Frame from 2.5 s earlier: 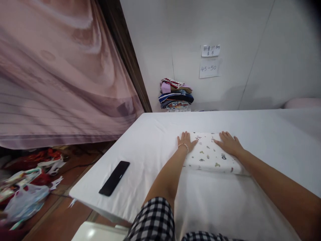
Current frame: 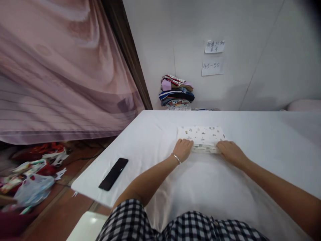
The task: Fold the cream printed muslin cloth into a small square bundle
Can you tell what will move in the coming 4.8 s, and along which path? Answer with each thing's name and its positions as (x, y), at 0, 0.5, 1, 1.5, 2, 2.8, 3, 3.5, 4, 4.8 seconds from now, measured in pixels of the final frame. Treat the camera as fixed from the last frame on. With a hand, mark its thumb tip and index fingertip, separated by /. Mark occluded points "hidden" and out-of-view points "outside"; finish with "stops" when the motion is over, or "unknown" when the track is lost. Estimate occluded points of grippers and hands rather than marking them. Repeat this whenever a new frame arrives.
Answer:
cream printed muslin cloth: (202, 138) (203, 143) (202, 142) (202, 142) (201, 141) (202, 142) (202, 143) stops
left hand: (189, 146)/(193, 143) (190, 159)/(191, 153) (201, 155)/(200, 156) (201, 155)/(201, 156) (200, 155)/(201, 156) (198, 153)/(198, 154) (197, 155)/(198, 156) (194, 156)/(195, 157) (193, 156)/(193, 158) (196, 157)/(192, 148)
right hand: (223, 148)/(218, 148) (221, 160)/(213, 153) (215, 156)/(211, 157) (217, 156)/(215, 156) (221, 156)/(220, 158) (228, 157)/(224, 156) (228, 160)/(223, 160) (227, 161)/(224, 160) (208, 169)/(202, 156) (209, 146)/(211, 140)

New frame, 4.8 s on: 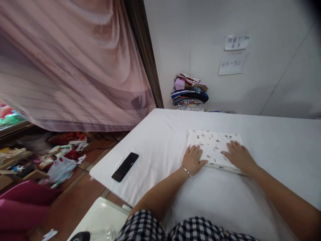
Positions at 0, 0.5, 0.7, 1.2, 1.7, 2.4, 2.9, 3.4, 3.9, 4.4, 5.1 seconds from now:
left hand: (207, 161)/(203, 151) (204, 141)/(198, 134) (202, 142)/(197, 135) (203, 137)/(197, 130) (190, 139)/(190, 139) (190, 158)/(186, 157) (185, 158)/(186, 157) (184, 159)/(189, 156) (184, 160)/(189, 158) (199, 159)/(201, 151) (200, 158)/(201, 150)
right hand: (223, 151)/(226, 145) (224, 141)/(227, 135) (225, 142)/(228, 137) (222, 137)/(224, 132) (220, 149)/(216, 146) (204, 156)/(202, 158) (204, 158)/(201, 160) (206, 161)/(201, 162) (205, 162)/(201, 163) (206, 165)/(202, 165) (261, 169)/(252, 166)

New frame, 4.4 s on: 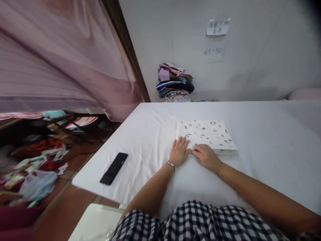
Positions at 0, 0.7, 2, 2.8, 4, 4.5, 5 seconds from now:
cream printed muslin cloth: (204, 136) (204, 136) (203, 134) (201, 136) (204, 137) (205, 137) (203, 129)
left hand: (189, 149)/(190, 141) (190, 147)/(190, 141) (202, 150)/(204, 149) (195, 143)/(192, 135) (182, 126)/(176, 125) (185, 128)/(180, 125) (184, 125)/(178, 121)
right hand: (196, 154)/(192, 154) (242, 149)/(235, 148) (224, 153)/(216, 146) (207, 137)/(207, 131) (221, 129)/(225, 124) (222, 134)/(227, 129) (223, 129)/(228, 124)

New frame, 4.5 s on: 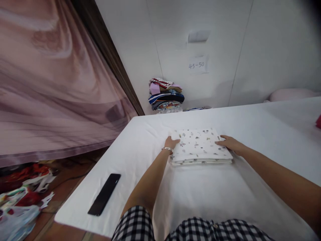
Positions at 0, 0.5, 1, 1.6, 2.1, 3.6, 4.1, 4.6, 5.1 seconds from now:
cream printed muslin cloth: (199, 145) (196, 137) stops
left hand: (179, 139)/(174, 136) (178, 136)/(172, 132) (194, 148)/(196, 146) (193, 147)/(194, 148) (193, 147)/(196, 147) (195, 149)/(195, 149) (202, 147)/(201, 147) (198, 151)/(198, 148) (185, 151)/(186, 149)
right hand: (215, 141)/(219, 135) (215, 136)/(220, 130) (226, 151)/(221, 148) (225, 152)/(218, 148) (225, 148)/(219, 146) (223, 151)/(220, 152) (212, 148)/(210, 150) (214, 152)/(211, 151) (209, 152)/(205, 148)

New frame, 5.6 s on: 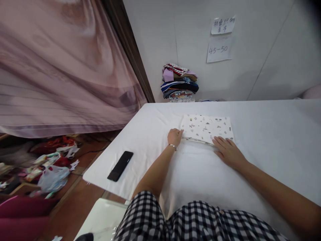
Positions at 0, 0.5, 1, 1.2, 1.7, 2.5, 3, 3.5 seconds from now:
cream printed muslin cloth: (207, 130) (206, 129) (206, 129) (206, 129) (206, 129) (213, 134) stops
left hand: (183, 131)/(182, 136) (192, 131)/(188, 126) (190, 132)/(187, 127) (190, 132)/(187, 127) (186, 126)/(181, 124) (194, 137)/(183, 130) (198, 146)/(198, 145) (199, 144)/(199, 145)
right hand: (216, 151)/(211, 140) (215, 151)/(211, 141) (212, 134)/(212, 130) (212, 135)/(213, 132) (225, 123)/(228, 118) (230, 126)/(236, 118) (218, 143)/(214, 144) (219, 147)/(214, 146)

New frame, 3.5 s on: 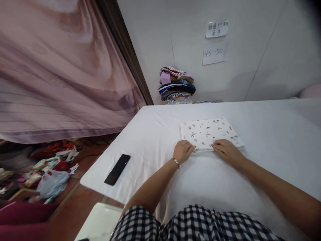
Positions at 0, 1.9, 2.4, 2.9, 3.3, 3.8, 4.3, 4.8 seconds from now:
cream printed muslin cloth: (210, 135) (207, 136) (209, 136) (209, 136) (208, 134) (207, 102) (212, 151) (211, 153)
left hand: (195, 146)/(195, 147) (196, 133)/(191, 127) (187, 127)/(181, 125) (188, 125)/(187, 127) (187, 124)/(186, 125) (183, 104)/(178, 98) (185, 165)/(190, 165) (185, 162)/(193, 158)
right hand: (215, 148)/(210, 148) (215, 127)/(217, 122) unknown

